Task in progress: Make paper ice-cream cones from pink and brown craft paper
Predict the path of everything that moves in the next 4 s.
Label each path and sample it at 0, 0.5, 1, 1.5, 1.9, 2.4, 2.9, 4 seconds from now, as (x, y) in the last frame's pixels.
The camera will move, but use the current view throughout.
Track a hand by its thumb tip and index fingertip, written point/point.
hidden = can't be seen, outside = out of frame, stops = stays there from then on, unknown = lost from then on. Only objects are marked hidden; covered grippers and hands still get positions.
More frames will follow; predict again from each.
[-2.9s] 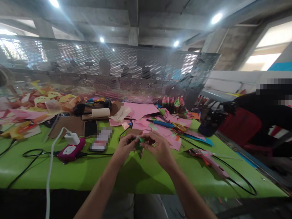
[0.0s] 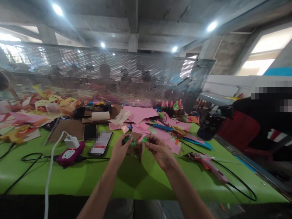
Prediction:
small clear bag of green beads: (132, 143) (131, 141) hidden hidden hidden (126, 138) stops
small green bead: (145, 140) (144, 141) (140, 141) (137, 141) (137, 141) (137, 141) (136, 141) (146, 144)
left hand: (133, 139)/(132, 137) (135, 140)/(137, 134) (142, 147)/(144, 144) (136, 141)/(138, 142) (139, 144)/(139, 143) (139, 141)/(138, 145) (136, 139)/(135, 144) (139, 142)/(142, 147)
right hand: (144, 143)/(145, 139) (146, 139)/(145, 144) (143, 142)/(143, 149) (146, 144)/(141, 143) (145, 145)/(141, 142) (145, 146)/(139, 143) (139, 149)/(137, 143) (148, 142)/(144, 148)

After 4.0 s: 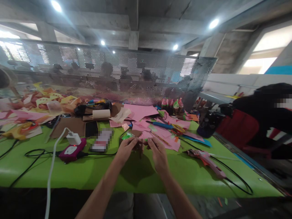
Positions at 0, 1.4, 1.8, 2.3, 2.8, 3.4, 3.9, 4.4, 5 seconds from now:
small green bead: (146, 141) (149, 123) (143, 127) (141, 128) (139, 129) (139, 131) (142, 131) (146, 131) (151, 128)
left hand: (140, 138)/(142, 143) (143, 124)/(146, 129) (142, 124)/(142, 130) (140, 125)/(139, 130) (139, 125)/(137, 132) (140, 127)/(137, 134) (141, 128)/(138, 136) (139, 126)/(140, 134) (136, 127)/(139, 133)
right hand: (148, 138)/(145, 145) (149, 124)/(150, 122) (142, 128)/(143, 126) (142, 131)/(141, 126) (143, 131)/(142, 129) (142, 133)/(141, 129) (141, 135)/(139, 131) (143, 130)/(145, 132) (151, 124)/(149, 131)

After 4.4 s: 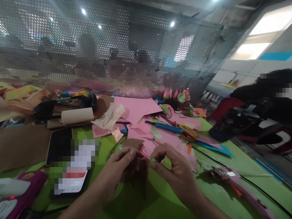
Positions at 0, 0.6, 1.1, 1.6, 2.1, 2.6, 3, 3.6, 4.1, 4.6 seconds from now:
small green bead: (153, 160) (162, 151) (159, 150) (164, 151) (170, 143) (176, 144) (162, 157) (168, 154) (167, 151) (166, 147)
left hand: (139, 149)/(141, 158) (135, 148)/(139, 157) (136, 149)/(138, 157) (151, 164)/(152, 160) (156, 193)/(156, 205) (153, 182)/(153, 184) (140, 161)/(141, 166) (143, 161)/(142, 169) (148, 169)/(145, 148) (132, 163)/(133, 148)
right hand: (149, 159)/(153, 162) (162, 144)/(159, 158) (158, 150)/(158, 150) (165, 147)/(161, 153) (173, 143)/(170, 141) (180, 143)/(176, 140) (163, 159)/(161, 153) (163, 154)/(166, 153) (168, 145)/(164, 151) (168, 148)/(162, 140)

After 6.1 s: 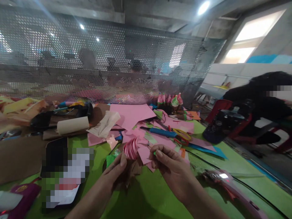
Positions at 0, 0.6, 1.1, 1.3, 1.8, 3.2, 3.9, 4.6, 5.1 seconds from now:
pink and brown paper ice-cream cone: (130, 153) (132, 158) (132, 158) (132, 158) (133, 159) (143, 171) (146, 175) stops
left hand: (127, 158)/(131, 150) (137, 171)/(134, 153) (136, 171)/(132, 154) (136, 170)/(134, 155) (138, 172)/(135, 156) (146, 187)/(143, 169) (147, 193)/(146, 173) stops
right hand: (155, 151)/(152, 152) (154, 152)/(150, 151) (154, 151)/(150, 149) (157, 148)/(152, 153) (152, 155)/(150, 151) (156, 151)/(155, 143) (155, 152)/(153, 149) (153, 153)/(152, 150) (152, 154)/(151, 150)

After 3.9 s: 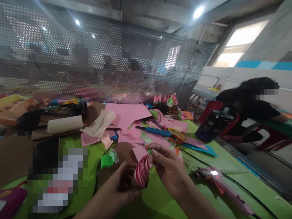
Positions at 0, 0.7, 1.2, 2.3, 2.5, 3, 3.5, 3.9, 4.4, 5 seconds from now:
left hand: (142, 192)/(141, 172) (142, 193)/(141, 171) (143, 191)/(141, 171) (141, 186)/(140, 168) (140, 186)/(140, 167) (140, 188)/(142, 168) (141, 189)/(141, 169) (141, 194)/(144, 171) (141, 191)/(143, 169) (142, 189)/(141, 170)
right hand: (151, 152)/(148, 148) (148, 153)/(147, 149) (148, 153)/(146, 150) (149, 151)/(146, 146) (148, 152)/(147, 151) (147, 153)/(148, 154) (151, 152)/(146, 143) (152, 153)/(148, 150) (154, 153)/(147, 143) (149, 152)/(149, 149)

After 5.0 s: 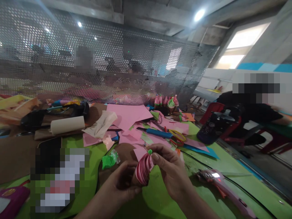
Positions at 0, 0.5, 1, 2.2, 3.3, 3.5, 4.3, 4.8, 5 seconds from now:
small clear bag of green beads: (110, 160) (110, 160) (110, 160) (110, 160) (110, 160) (110, 160) (112, 158) (124, 153) (129, 154)
pink and brown paper ice-cream cone: (143, 172) (137, 165) (133, 154) (134, 155) (133, 156) (135, 157) (136, 159) (136, 159) hidden
small green bead: (150, 151) (142, 143) (134, 136) (133, 138) (135, 140) (142, 147) (137, 154) hidden hidden
left hand: (144, 190)/(142, 171) (140, 178)/(139, 164) (140, 172)/(131, 157) (137, 174)/(129, 157) (138, 169)/(133, 160) (138, 167)/(133, 158) (113, 163)/(112, 149) (123, 159)/(125, 149) (134, 158)/(131, 155)
right hand: (151, 153)/(151, 150) (150, 151)/(146, 149) (137, 166)/(137, 163) (143, 161)/(140, 162) (153, 151)/(152, 154) (186, 132)/(189, 131) (180, 159)/(175, 146) (137, 151)/(135, 142) (134, 158)/(133, 148)

